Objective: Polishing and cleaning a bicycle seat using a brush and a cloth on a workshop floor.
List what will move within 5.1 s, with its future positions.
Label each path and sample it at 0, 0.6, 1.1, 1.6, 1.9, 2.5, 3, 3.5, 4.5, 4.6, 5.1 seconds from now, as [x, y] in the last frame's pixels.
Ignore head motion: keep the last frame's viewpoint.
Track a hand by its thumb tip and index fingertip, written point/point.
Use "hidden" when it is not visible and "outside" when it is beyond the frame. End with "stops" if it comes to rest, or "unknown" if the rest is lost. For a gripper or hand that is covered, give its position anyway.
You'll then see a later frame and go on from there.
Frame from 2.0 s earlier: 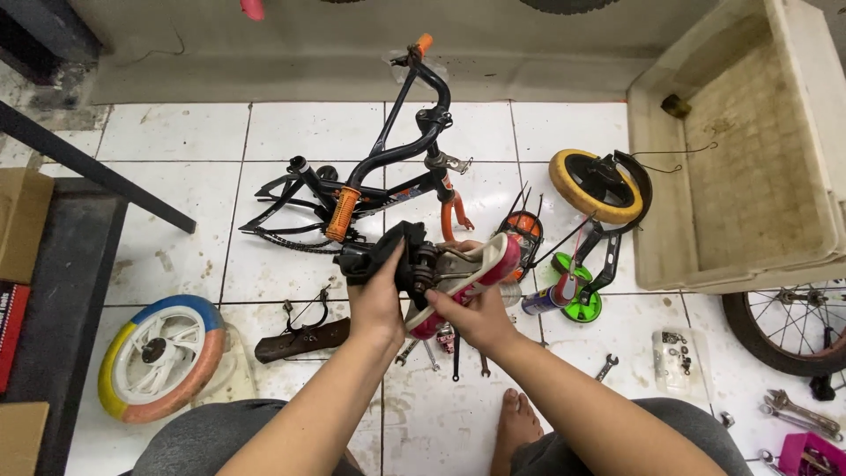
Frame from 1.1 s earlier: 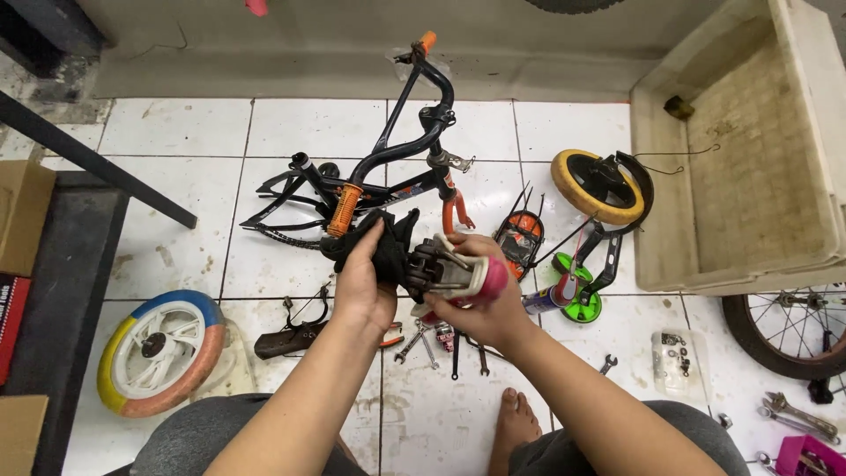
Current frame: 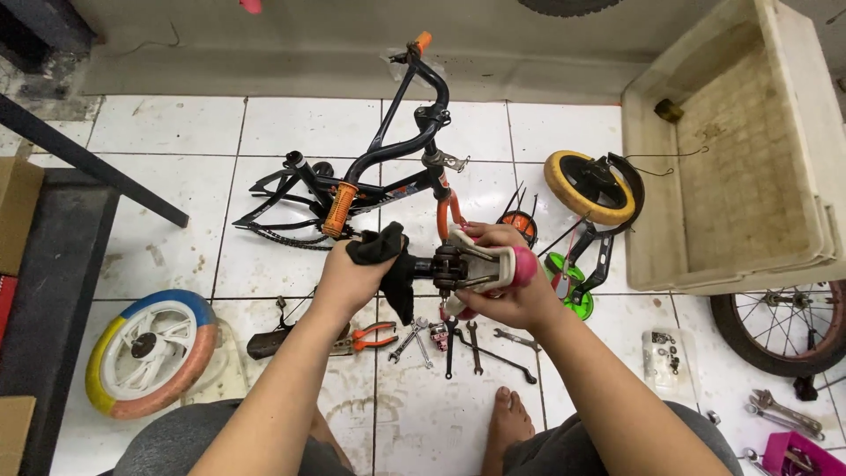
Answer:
pink and white bicycle seat: [486, 268] [495, 265] [490, 273] [519, 253] [516, 253] [514, 250] [504, 254] [491, 266] [491, 268] [486, 273] [474, 287]
black cloth: [389, 262] [415, 313] [406, 332] [378, 269] [380, 262] [390, 243] [449, 261] [450, 280] [439, 289] [435, 296] [420, 333]
left hand: [399, 248]/[392, 260] [425, 311]/[424, 316] [446, 308]/[426, 328] [413, 256]/[390, 253] [405, 271]/[380, 249] [406, 253]/[385, 244] [438, 274]/[448, 263] [442, 303]/[436, 265] [451, 333]/[434, 274] [452, 328]/[435, 299] [456, 345]/[448, 329]
right hand: [452, 293]/[477, 248] [483, 268]/[479, 241] [470, 283]/[466, 257] [508, 250]/[505, 232] [502, 249]/[501, 234] [499, 243]/[505, 227] [485, 246]/[496, 232] [472, 262]/[479, 250] [468, 263]/[476, 252] [464, 272]/[468, 257] [452, 293]/[453, 262]

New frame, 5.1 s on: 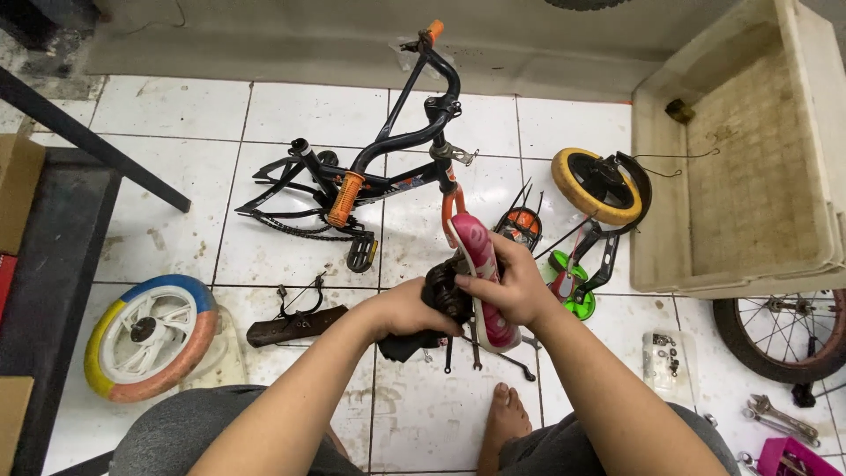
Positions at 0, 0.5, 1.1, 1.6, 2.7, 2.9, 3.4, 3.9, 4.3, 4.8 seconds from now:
pink and white bicycle seat: [481, 279] [475, 277] [504, 223] [509, 219] [480, 216] [476, 215] [480, 210] [500, 223] [501, 222] [510, 233]
black cloth: [423, 324] [433, 272] [434, 265] [455, 208] [429, 227] [423, 234] [422, 202] [470, 187] [470, 223] [440, 237]
left hand: [460, 337]/[451, 321] [429, 288]/[421, 291] [463, 272]/[456, 261] [448, 238]/[442, 238] [440, 257]/[429, 241] [450, 264]/[433, 246] [449, 213]/[445, 197] [488, 209]/[464, 179] [461, 178]/[469, 204] [444, 173]/[450, 215]
right hand: [458, 285]/[460, 253] [454, 243]/[464, 240] [463, 192]/[477, 196] [486, 178]/[500, 184] [437, 191]/[457, 184] [425, 191]/[447, 183] [437, 178]/[456, 180] [483, 165]/[480, 184] [480, 168]/[491, 192] [486, 201]/[485, 209]

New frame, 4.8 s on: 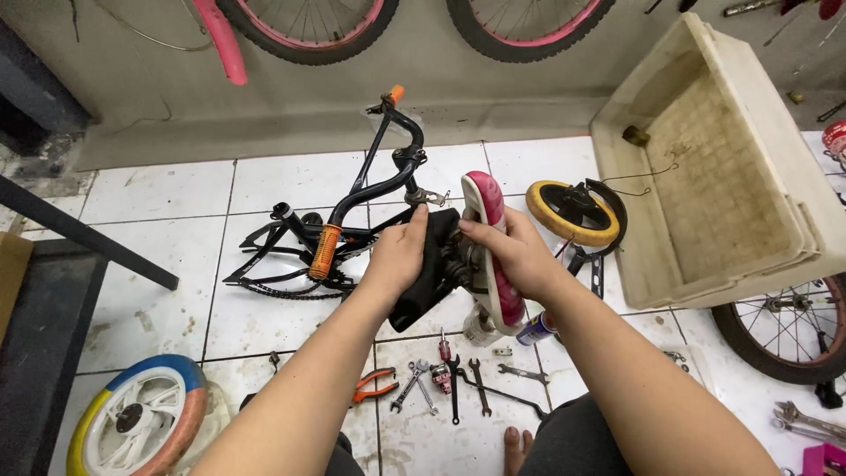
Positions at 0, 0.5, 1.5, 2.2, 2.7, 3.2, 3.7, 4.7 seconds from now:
pink and white bicycle seat: [488, 254] [486, 253] [485, 261] [486, 253] [490, 254] [490, 245] [487, 251] [463, 275]
black cloth: [426, 271] [433, 278] [421, 280] [450, 256] [470, 253] [435, 239] [461, 257] [417, 294]
left hand: [421, 211]/[433, 250] [451, 258]/[449, 252] [425, 252]/[424, 261] [457, 287]/[455, 242] [445, 283]/[462, 255] [442, 264]/[436, 235] [448, 280]/[457, 262] [433, 264]/[429, 259]
right hand: [460, 227]/[461, 235] [465, 230]/[462, 235] [455, 244]/[454, 234] [460, 225]/[458, 234] [461, 212]/[462, 224] [473, 196]/[469, 215] [464, 203]/[462, 220] [435, 241]/[429, 219]

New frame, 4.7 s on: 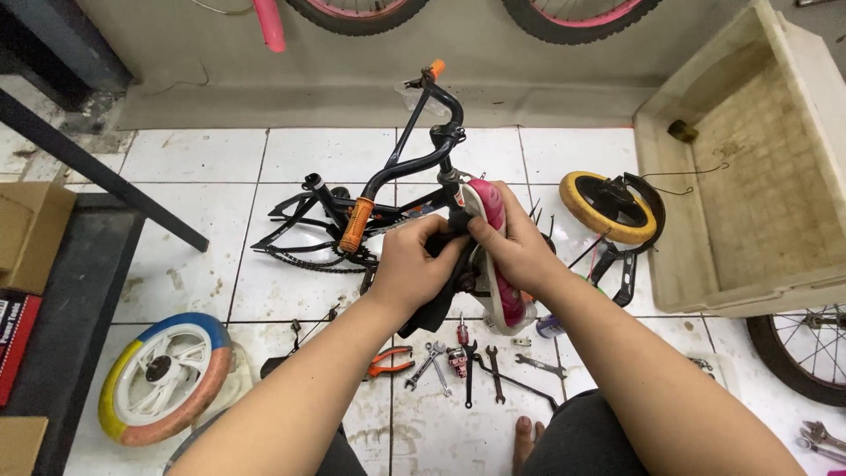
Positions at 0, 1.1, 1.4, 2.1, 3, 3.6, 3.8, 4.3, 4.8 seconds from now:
pink and white bicycle seat: [492, 255] [497, 248] [496, 252] [513, 232] [529, 226] [526, 222] stops
black cloth: [443, 271] [458, 267] [468, 261] [444, 228] [475, 280] [446, 289] [444, 297] [453, 300] [456, 307]
left hand: [461, 242]/[458, 237] [470, 239]/[474, 227] [473, 250]/[480, 240] [449, 218]/[449, 198] [481, 257]/[489, 240] [464, 252]/[464, 220] [465, 271]/[468, 234] [463, 275]/[469, 237] [463, 262]/[468, 201]
right hand: [467, 217]/[462, 196] [481, 196]/[468, 187] [475, 202]/[466, 184] [546, 151]/[519, 163] [592, 156]/[542, 162] [598, 158]/[542, 155] [596, 159]/[539, 154] [595, 157]/[542, 151] [604, 163]/[546, 147]

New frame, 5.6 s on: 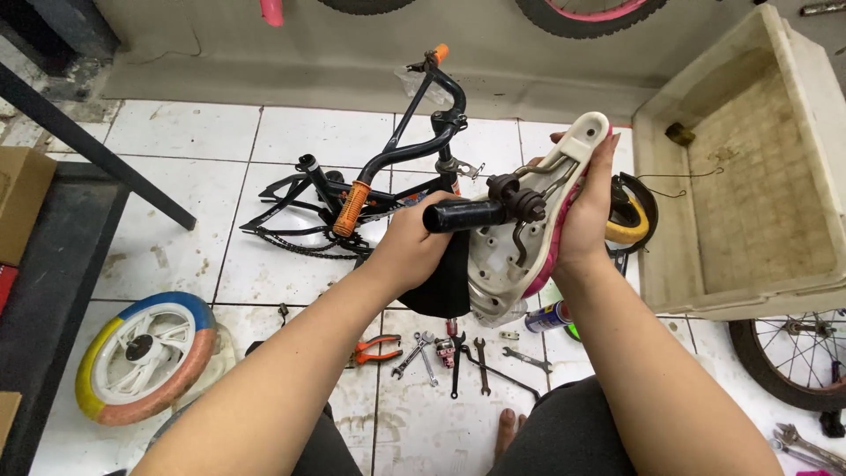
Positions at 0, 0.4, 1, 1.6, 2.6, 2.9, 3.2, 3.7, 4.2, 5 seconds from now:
pink and white bicycle seat: [531, 222] [507, 234] [505, 237] [511, 234] [527, 214] [527, 213] [531, 215] [534, 218] [524, 216] [527, 209]
black cloth: [443, 279] [432, 286] [424, 289] [431, 295] [463, 303] [457, 305] [456, 301] [434, 257] [454, 259] [491, 244]
left hand: [452, 214]/[470, 211] [454, 239]/[451, 229] [462, 241]/[450, 237] [455, 240]/[461, 227] [468, 250]/[475, 228] [464, 246]/[473, 228] [458, 237]/[465, 231] [438, 205]/[443, 215] [472, 219]/[454, 207] [534, 281]/[497, 246]
right hand: [624, 141]/[555, 140] [573, 147]/[516, 159] [564, 140]/[509, 163] [564, 142]/[508, 163] [611, 147]/[555, 141] [600, 151]/[553, 144] [615, 149]/[558, 138] [632, 140]/[569, 141] [586, 140]/[543, 148] [585, 139]/[532, 153]

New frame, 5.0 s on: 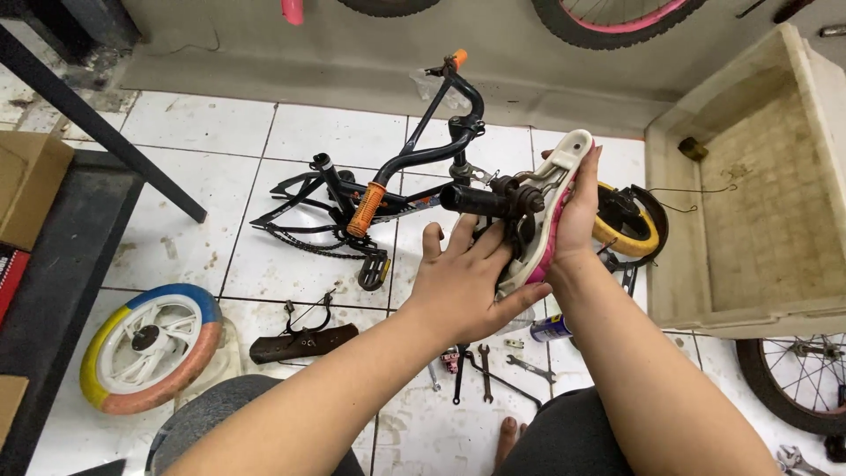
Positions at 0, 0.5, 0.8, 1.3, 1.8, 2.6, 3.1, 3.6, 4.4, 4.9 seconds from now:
pink and white bicycle seat: [539, 216] [538, 213] [538, 207] [536, 212] [541, 218] [519, 237] [513, 236] [533, 224] [502, 264] [492, 284]
black cloth: [502, 249] [502, 243] [505, 244] [509, 247] [518, 258] [441, 259] [442, 265] [482, 269] [442, 241] [440, 261]
left hand: [546, 288]/[507, 251] [546, 277]/[505, 256] [537, 292]/[501, 256] [538, 297]/[502, 237] [514, 281]/[507, 260] [469, 256]/[465, 244] [469, 267]/[475, 237] [503, 303]/[476, 288] [446, 236]/[455, 240] [450, 266]/[453, 252]
right hand: [602, 148]/[546, 159] [606, 146]/[550, 154] [619, 135]/[557, 146] [629, 142]/[555, 146] [638, 141]/[570, 141] [588, 156]/[536, 166] [586, 151]/[526, 168] [618, 147]/[555, 157] [535, 170]/[479, 184] [479, 203]/[454, 212]

